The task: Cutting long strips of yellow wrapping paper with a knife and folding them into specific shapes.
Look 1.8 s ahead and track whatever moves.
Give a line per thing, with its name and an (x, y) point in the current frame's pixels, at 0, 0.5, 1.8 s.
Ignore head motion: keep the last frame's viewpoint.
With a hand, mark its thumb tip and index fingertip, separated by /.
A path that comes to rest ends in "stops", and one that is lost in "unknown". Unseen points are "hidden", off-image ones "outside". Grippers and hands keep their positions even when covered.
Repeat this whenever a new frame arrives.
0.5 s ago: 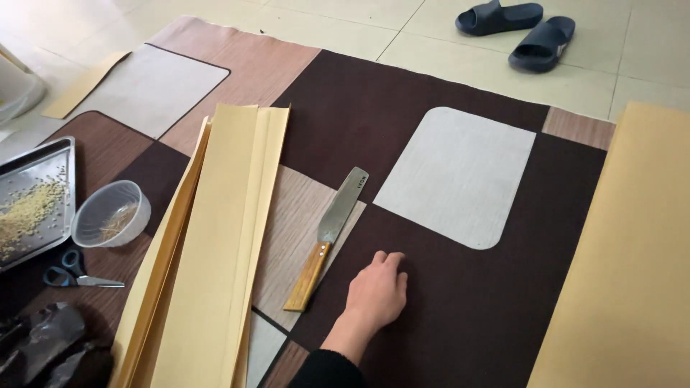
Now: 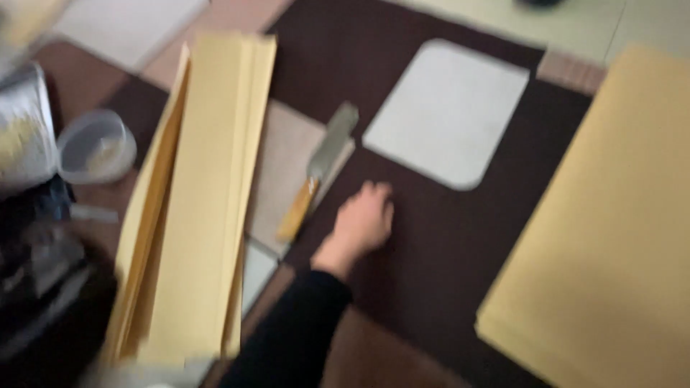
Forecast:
large yellow wrapping paper sheet: (609, 232) (609, 232) outside
left hand: (387, 210)/(384, 198) (404, 221)/(404, 203) (522, 251)/(514, 246)

